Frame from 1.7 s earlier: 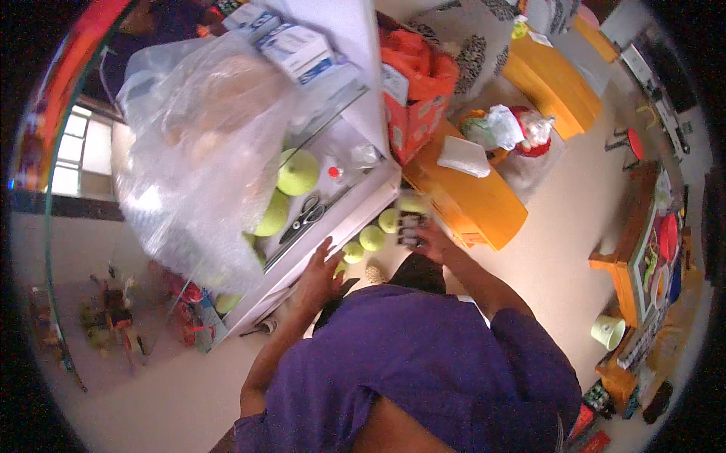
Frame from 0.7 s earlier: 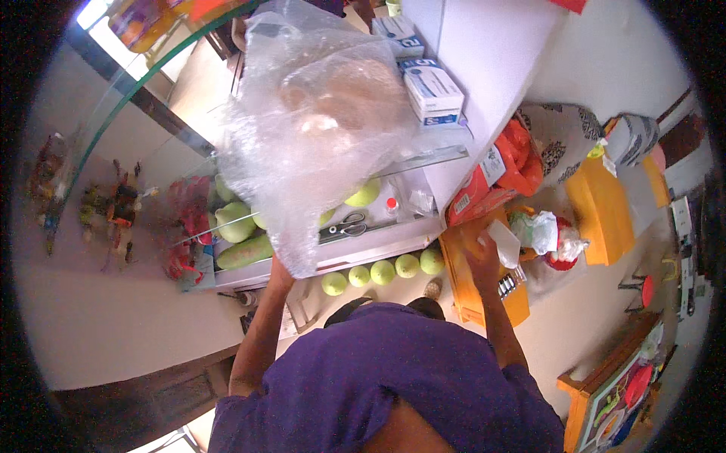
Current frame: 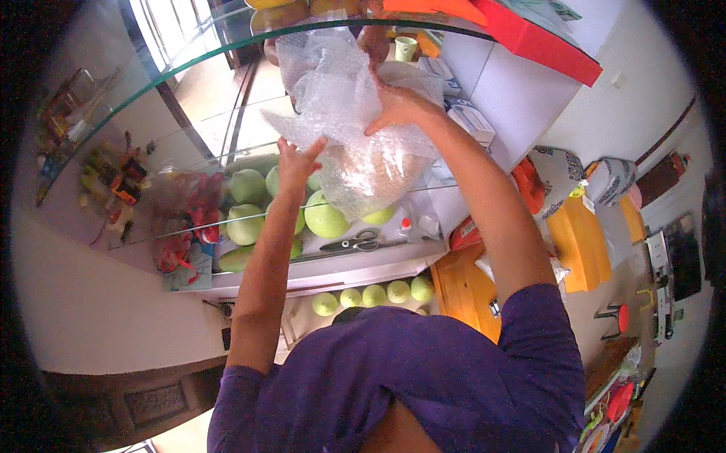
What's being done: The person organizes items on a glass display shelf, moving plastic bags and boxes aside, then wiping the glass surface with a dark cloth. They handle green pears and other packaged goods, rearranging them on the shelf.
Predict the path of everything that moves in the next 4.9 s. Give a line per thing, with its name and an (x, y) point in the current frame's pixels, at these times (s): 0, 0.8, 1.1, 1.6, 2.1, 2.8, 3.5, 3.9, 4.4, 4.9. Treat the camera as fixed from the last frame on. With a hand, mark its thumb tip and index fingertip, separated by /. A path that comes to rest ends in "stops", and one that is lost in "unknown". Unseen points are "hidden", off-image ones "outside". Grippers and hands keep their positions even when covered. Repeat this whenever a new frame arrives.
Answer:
bubble wrap bag: (352, 130) (325, 120) (422, 241) (529, 311) (557, 267) (544, 258) stops
blue and white box: (471, 121) (471, 121) (471, 121) (471, 121) (471, 121) (471, 121) (471, 121) (465, 117) (465, 123) (482, 311)
left hand: (323, 143)/(302, 137) (278, 92)/(275, 75) (436, 242)/(440, 205) (546, 313)/(566, 296) (486, 264)/(487, 240) (406, 295)/(394, 287) (405, 218)/(400, 202) (356, 242)/(354, 229) (336, 252)/(335, 242) (382, 265)/(376, 257)
right hand: (372, 130)/(374, 72) (370, 134)/(378, 99) (432, 246)/(432, 218) (538, 317)/(532, 305) (572, 268)/(571, 267) (537, 264)/(531, 272) (533, 224)/(526, 215) (461, 130)/(490, 109) (468, 141)/(488, 117) (477, 329)/(498, 318)

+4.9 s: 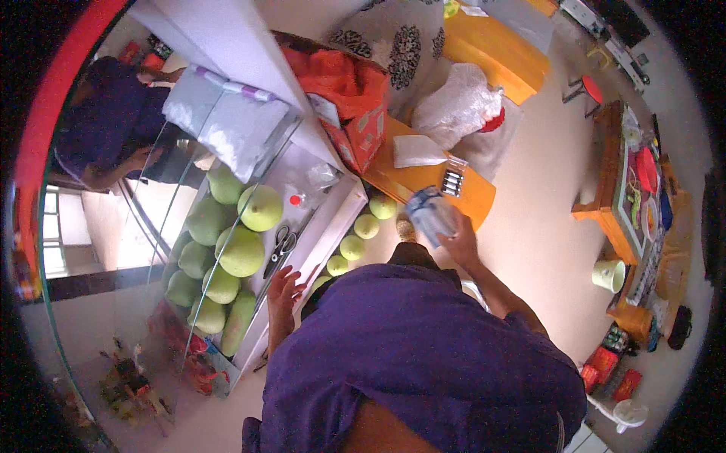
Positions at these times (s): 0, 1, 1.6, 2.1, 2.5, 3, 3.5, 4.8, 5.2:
blue and white box: (431, 215) (481, 189) stops
purple and white pen: (233, 86) (233, 86) (233, 86) (222, 137) (229, 121) (434, 193) (444, 175) stops
plain white pouch: (240, 130) (240, 130) (240, 130) (229, 156) (232, 152) (227, 156) (229, 154) (227, 158) (214, 168)
left hand: (293, 280)/(289, 268) (280, 288)/(280, 278) (217, 220)/(215, 202) (230, 174)/(210, 170) (232, 174)/(213, 172) (218, 191)/(205, 187) (210, 195)/(199, 190) (220, 188)/(203, 189) (230, 182)/(221, 199)
right hand: (440, 235)/(454, 208) (427, 185)/(430, 173) (271, 115)/(283, 116) (270, 145)/(285, 133) (257, 122)/(263, 112) (440, 204)/(436, 207) (436, 186)/(435, 187) (384, 172)/(386, 170) (239, 164)/(246, 141)

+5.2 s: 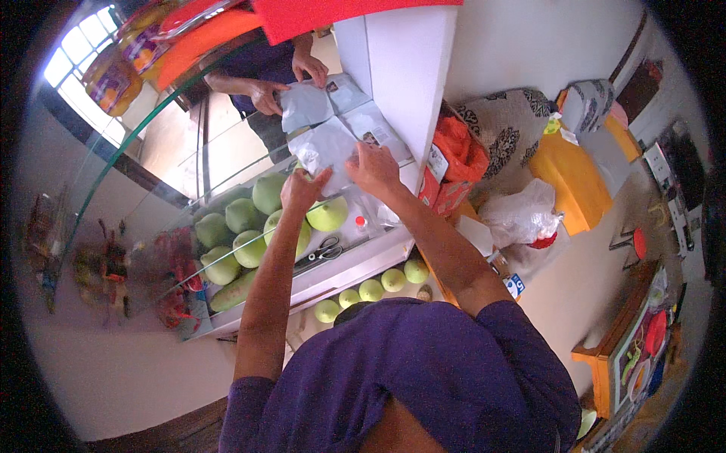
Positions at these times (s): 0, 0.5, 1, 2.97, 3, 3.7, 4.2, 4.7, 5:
plain white pouch: (326, 153) (313, 168) (285, 203) (417, 240) (428, 240) (453, 151) (466, 150) hidden hidden
white pouch with dark label: (374, 130) (374, 130) (364, 137) (421, 258) (429, 258) (451, 147) (462, 148) hidden hidden
left hand: (331, 172)/(310, 180) (304, 174)/(303, 182) (286, 227)/(271, 215) (396, 287)/(386, 242) (406, 286)/(397, 239) (378, 276)/(360, 248) (359, 292)/(347, 264) (311, 303)/(302, 284) (279, 320)/(269, 303)
right hand: (348, 163)/(361, 150) (326, 178)/(341, 162) (356, 138)/(369, 117) (433, 264)/(429, 245) (441, 265)/(438, 245) (430, 128)/(435, 119) (431, 120)/(435, 109) (475, 125)/(476, 111) (482, 123)/(482, 112)

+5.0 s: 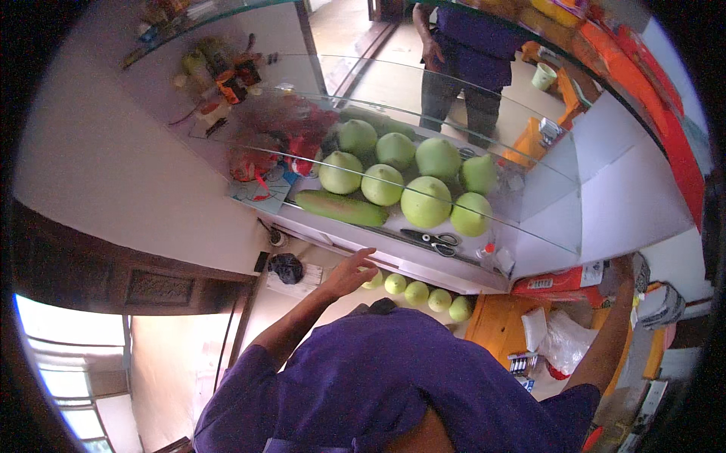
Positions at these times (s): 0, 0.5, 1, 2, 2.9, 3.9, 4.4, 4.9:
left hand: (373, 273)/(373, 250) (344, 279)/(341, 262) (347, 307)/(339, 291) (358, 314)/(351, 298) (307, 289)/(310, 282) (292, 315)/(292, 314) (302, 291)/(300, 290) (301, 289)/(301, 288)
right hand: (612, 258)/(618, 251) (621, 256)/(627, 248) (610, 255)/(615, 247) (619, 297)/(630, 286) (399, 337)/(404, 328) (402, 325)/(405, 319) (406, 344)/(412, 342) (409, 343)/(415, 340)

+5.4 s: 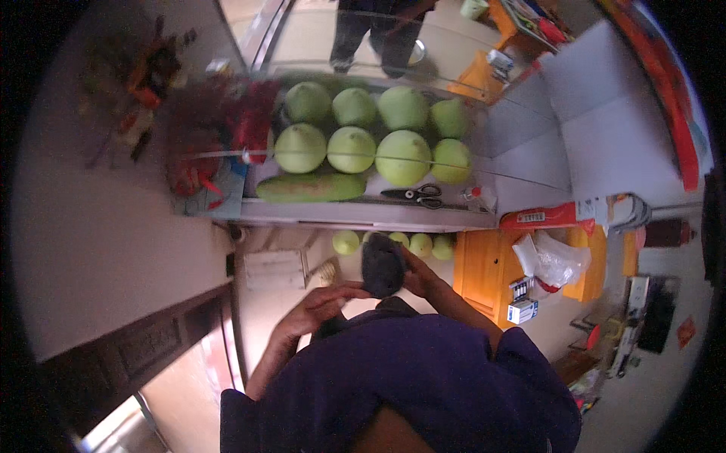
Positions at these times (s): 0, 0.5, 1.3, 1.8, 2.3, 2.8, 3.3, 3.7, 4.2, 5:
dark cloth: (382, 265) (483, 265) (549, 152) (550, 139) (550, 131) (434, 90) (372, 104) (554, 146) (560, 146) hidden
left hand: (348, 301)/(364, 297) (465, 279)/(474, 267) (292, 138)/(300, 114) (295, 128)/(297, 111) (293, 132)/(297, 108) (292, 128)/(294, 110) (295, 125)/(295, 108) (299, 122)/(300, 108) (297, 126)/(296, 108) (299, 132)/(301, 109)
right hand: (390, 264)/(381, 248) (461, 280)/(454, 256) (557, 162)/(577, 144) (555, 137)/(563, 130) (537, 132)/(547, 122) (442, 118)/(435, 101) (396, 118)/(390, 106) (539, 149)/(543, 141) (547, 149)/(553, 138) (605, 62)/(617, 67)

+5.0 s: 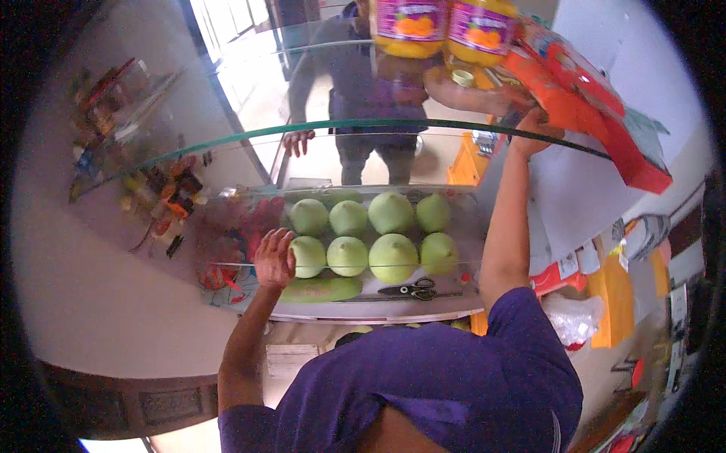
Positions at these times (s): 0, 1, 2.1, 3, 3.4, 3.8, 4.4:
dark cloth: hidden (163, 147) (534, 165) (252, 137) (211, 153) (206, 155) (229, 193)
left hand: (290, 250)/(290, 233) (304, 253)/(299, 233) (286, 250)/(287, 233) (235, 194)/(233, 181) (235, 196)/(234, 185) (228, 202)/(224, 192) (200, 222)/(197, 218)
right hand: (541, 107)/(555, 104) (169, 145)/(167, 139) (529, 172)/(550, 169) (267, 152)/(253, 132) (226, 162)/(214, 150) (225, 163)/(210, 153) (242, 207)/(235, 200)

